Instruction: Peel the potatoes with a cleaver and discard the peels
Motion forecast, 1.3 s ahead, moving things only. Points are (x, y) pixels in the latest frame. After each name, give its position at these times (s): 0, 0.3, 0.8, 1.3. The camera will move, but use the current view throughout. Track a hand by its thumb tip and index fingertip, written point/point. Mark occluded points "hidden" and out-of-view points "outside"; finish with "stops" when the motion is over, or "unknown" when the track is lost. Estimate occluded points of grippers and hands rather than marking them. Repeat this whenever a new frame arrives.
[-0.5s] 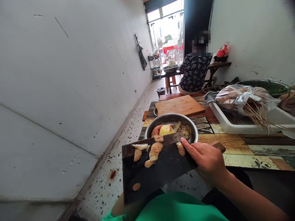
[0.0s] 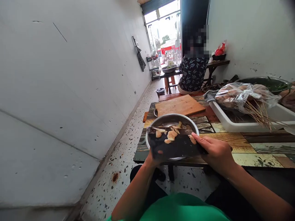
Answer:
cleaver with dark blade and wooden handle: (175, 144) (166, 160) (176, 139) (176, 143)
peeled yellow potato: hidden hidden (150, 124) (164, 106)
right hand: (200, 145)/(190, 133) (197, 148)/(185, 138) (201, 141)/(191, 133) (201, 137)/(192, 131)

